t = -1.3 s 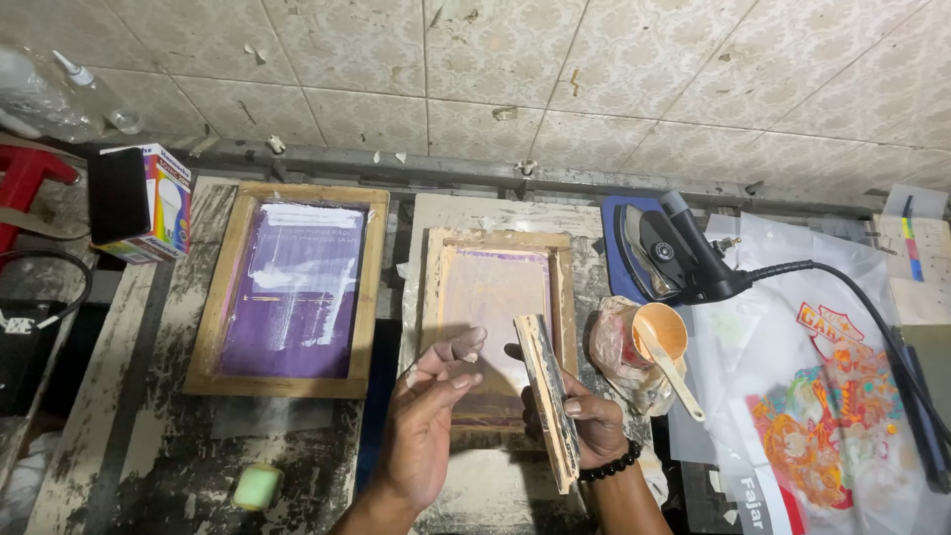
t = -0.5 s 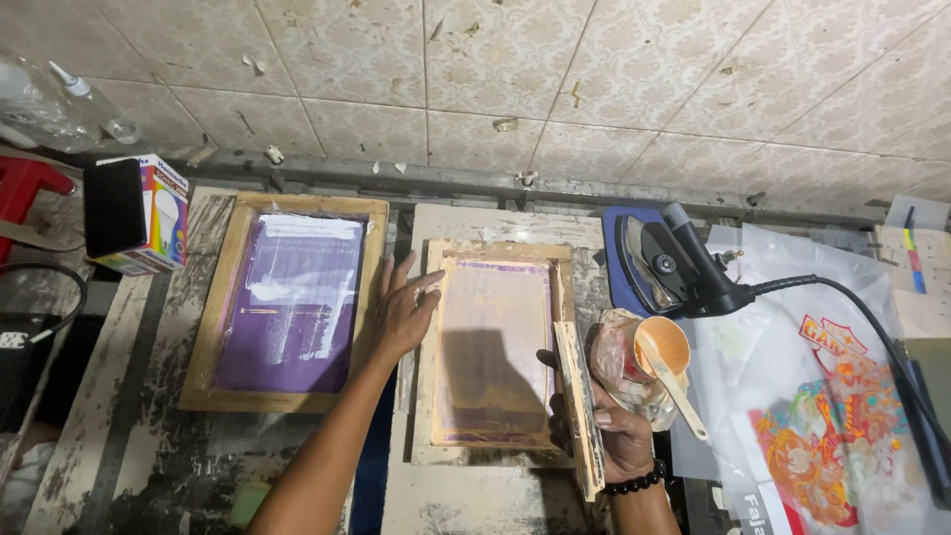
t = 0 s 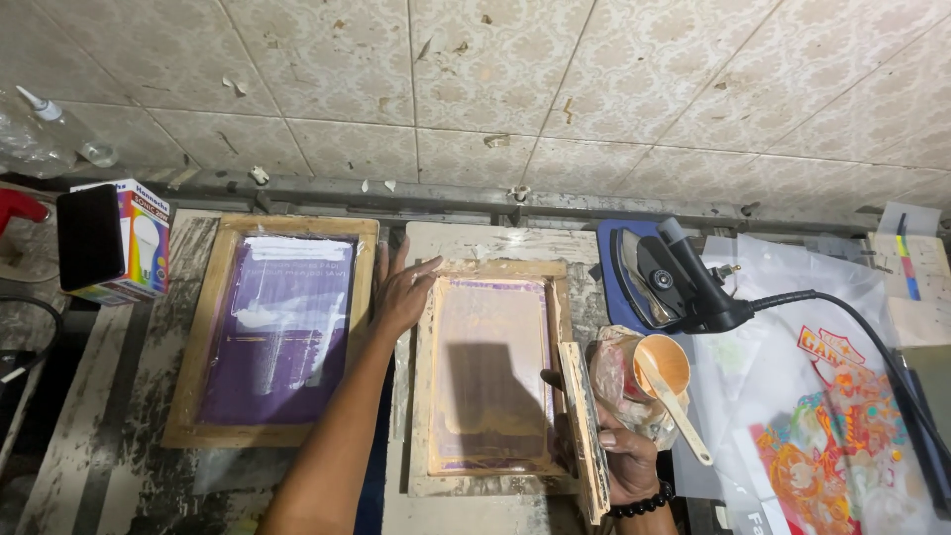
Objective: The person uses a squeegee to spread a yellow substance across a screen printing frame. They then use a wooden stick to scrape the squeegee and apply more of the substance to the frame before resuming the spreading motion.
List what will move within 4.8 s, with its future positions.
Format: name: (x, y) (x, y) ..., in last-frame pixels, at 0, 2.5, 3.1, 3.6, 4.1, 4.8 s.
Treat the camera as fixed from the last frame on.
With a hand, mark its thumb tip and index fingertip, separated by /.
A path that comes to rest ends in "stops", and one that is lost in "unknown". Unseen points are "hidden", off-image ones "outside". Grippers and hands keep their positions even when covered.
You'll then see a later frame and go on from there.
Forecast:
squeegee with metal handle: (584, 431) (586, 457) (526, 317) (484, 324) (490, 317) (484, 364)
left hand: (432, 274)/(439, 261) outside/(87, 508) (432, 413)/(412, 393) (443, 418)/(428, 393) (443, 424)/(429, 398) (429, 418)/(427, 395)
right hand: (602, 438)/(568, 394) (608, 474)/(550, 397) (532, 337)/(546, 303) (510, 339)/(492, 311) (514, 311)/(501, 300) (510, 359)/(490, 343)

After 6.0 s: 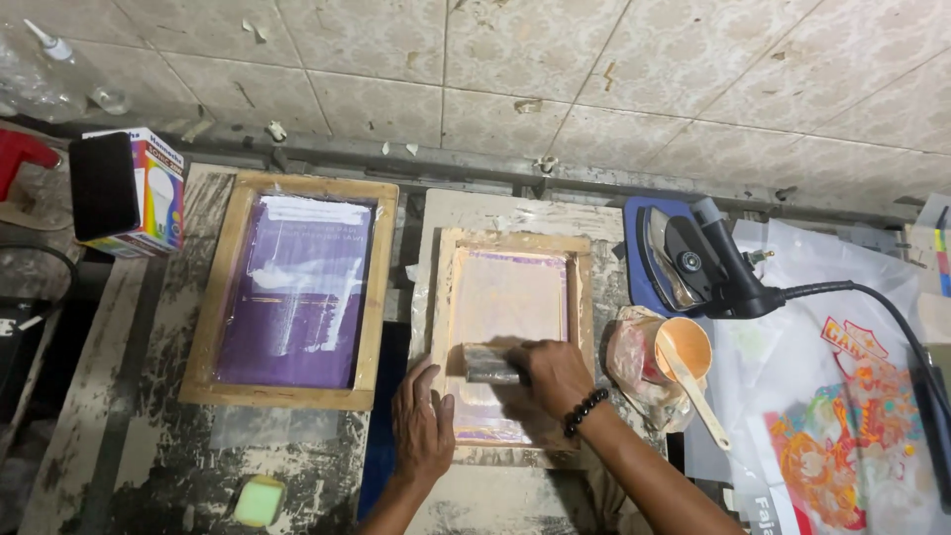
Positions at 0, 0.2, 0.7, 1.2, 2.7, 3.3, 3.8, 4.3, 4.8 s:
squeegee with metal handle: (502, 363) (502, 363) (502, 326) (502, 343) (499, 398) (504, 341) (515, 297) (512, 397) (508, 318)
right hand: (513, 372)/(507, 357) (526, 369)/(516, 362) (524, 325)/(505, 304) (512, 346)/(497, 327) (508, 396)/(489, 374) (516, 351)/(501, 326) (527, 289)/(524, 283) (542, 392)/(516, 376) (541, 319)/(517, 305)

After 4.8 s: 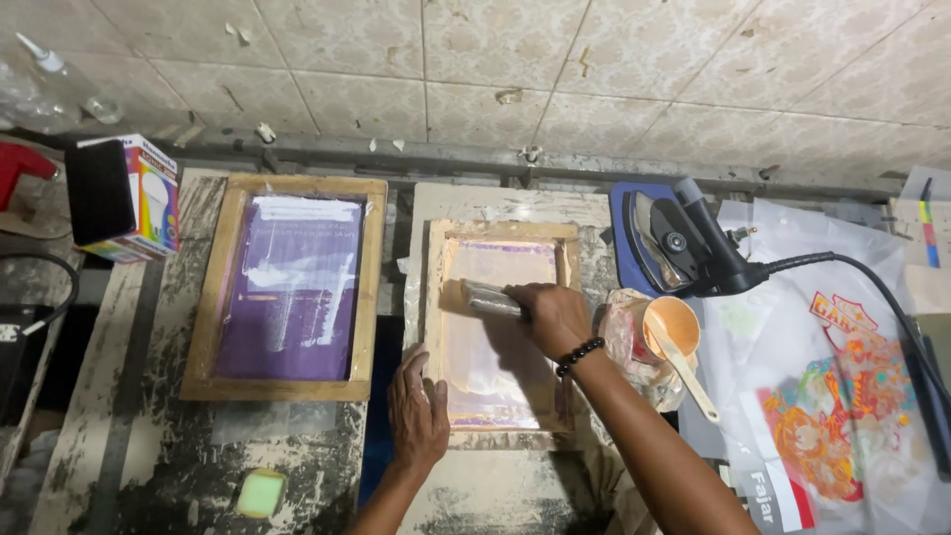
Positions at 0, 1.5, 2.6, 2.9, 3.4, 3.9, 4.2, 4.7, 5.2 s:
squeegee with metal handle: (498, 303) (493, 384) (503, 347) (498, 392) (499, 328) (499, 307) (497, 390) (498, 339) (482, 292)
right hand: (530, 303)/(506, 291) (501, 390)/(508, 385) (518, 354)/(507, 335) (510, 398)/(514, 396) (515, 327)/(504, 310) (515, 302)/(514, 301) (521, 393)/(514, 387) (519, 336)/(503, 321) (489, 285)/(494, 290)

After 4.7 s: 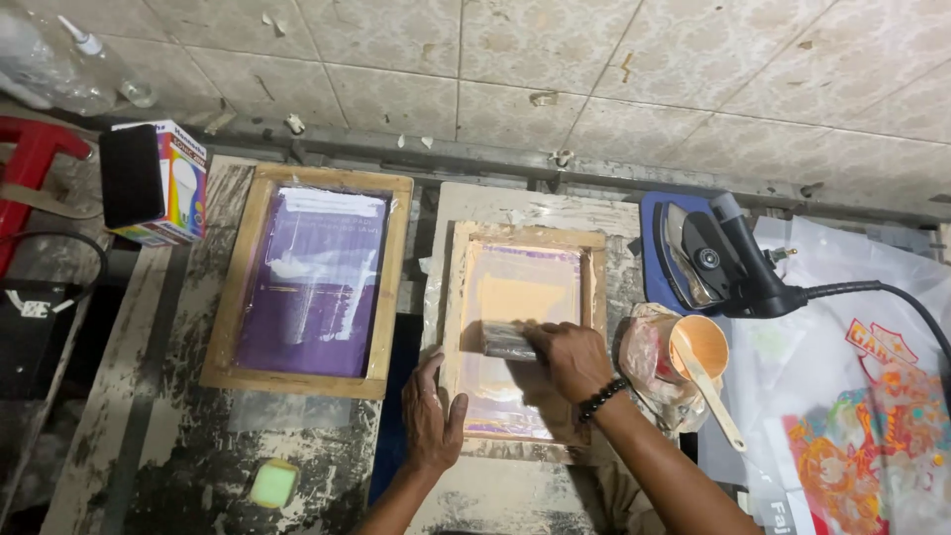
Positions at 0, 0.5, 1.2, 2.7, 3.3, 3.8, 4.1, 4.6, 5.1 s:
squeegee with metal handle: (517, 342) (504, 293) (515, 364) (522, 338) (523, 281) (507, 363) (512, 361) (521, 318) (523, 349)
right hand: (539, 340)/(524, 324) (511, 287)/(515, 292) (543, 365)/(540, 365) (549, 344)/(532, 321) (550, 274)/(533, 266) (512, 363)/(512, 354) (544, 355)/(527, 352) (542, 319)/(528, 302) (542, 349)/(541, 351)

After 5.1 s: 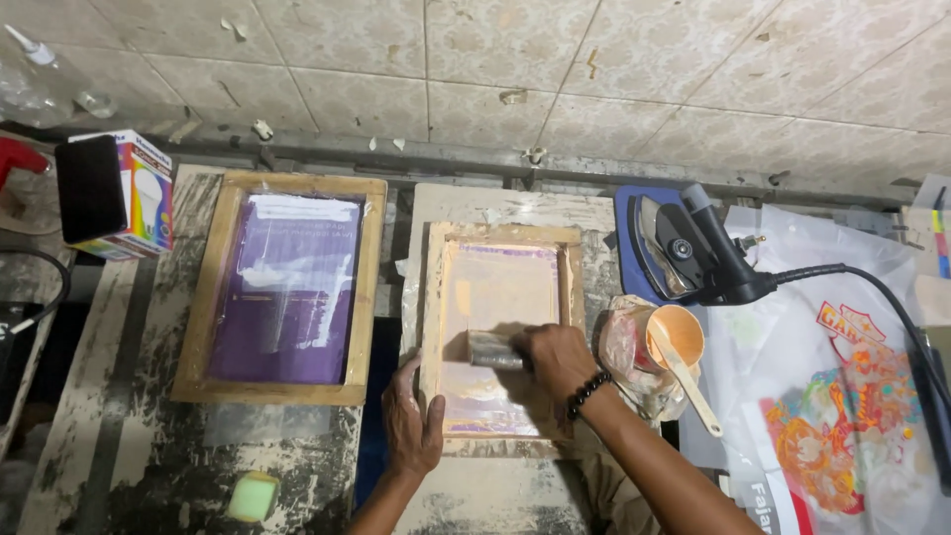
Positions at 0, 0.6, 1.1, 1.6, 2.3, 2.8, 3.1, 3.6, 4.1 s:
squeegee with metal handle: (502, 351) (497, 308) (488, 281) (494, 390) (502, 273) (499, 344) (497, 397) (522, 378) (510, 384)
right hand: (521, 349)/(521, 351) (504, 316)/(502, 301) (510, 282)/(501, 277) (499, 401)/(506, 397) (532, 270)/(515, 263) (517, 345)/(515, 343) (520, 395)/(499, 381) (531, 396)/(509, 335) (522, 398)/(500, 354)

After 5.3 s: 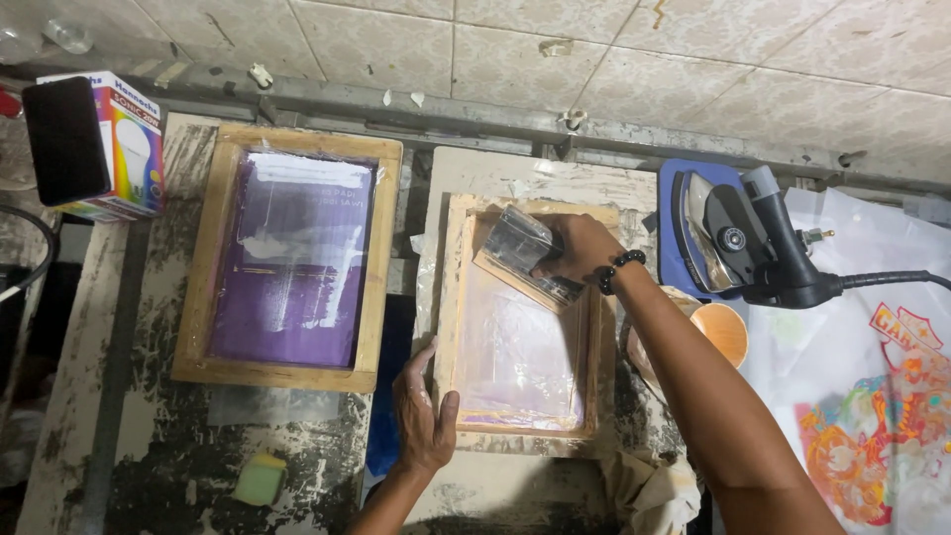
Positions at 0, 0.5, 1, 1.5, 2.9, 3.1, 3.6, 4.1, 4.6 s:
squeegee with metal handle: (530, 257) (555, 262) (562, 318) (638, 334) (513, 369) (516, 382) stops
flat wooden stick: (721, 387) (721, 387) (721, 387) (721, 387) (771, 401) (752, 398) (665, 372) (663, 335) (647, 327)
left hand: (450, 394)/(433, 344) (450, 396)/(433, 345) (452, 400)/(432, 350) (511, 404)/(491, 363) (481, 359)/(436, 320) (481, 349)/(444, 309) (484, 341)/(468, 319) (486, 344)/(483, 326) (481, 337)/(486, 328)
right hand: (539, 277)/(533, 234) (550, 278)/(574, 264) (554, 319)/(589, 317) (628, 366)/(664, 317) (816, 450)/(806, 449) (804, 459)/(778, 467) (724, 409)/(698, 392) (717, 359)/(690, 351) (701, 351)/(680, 335)

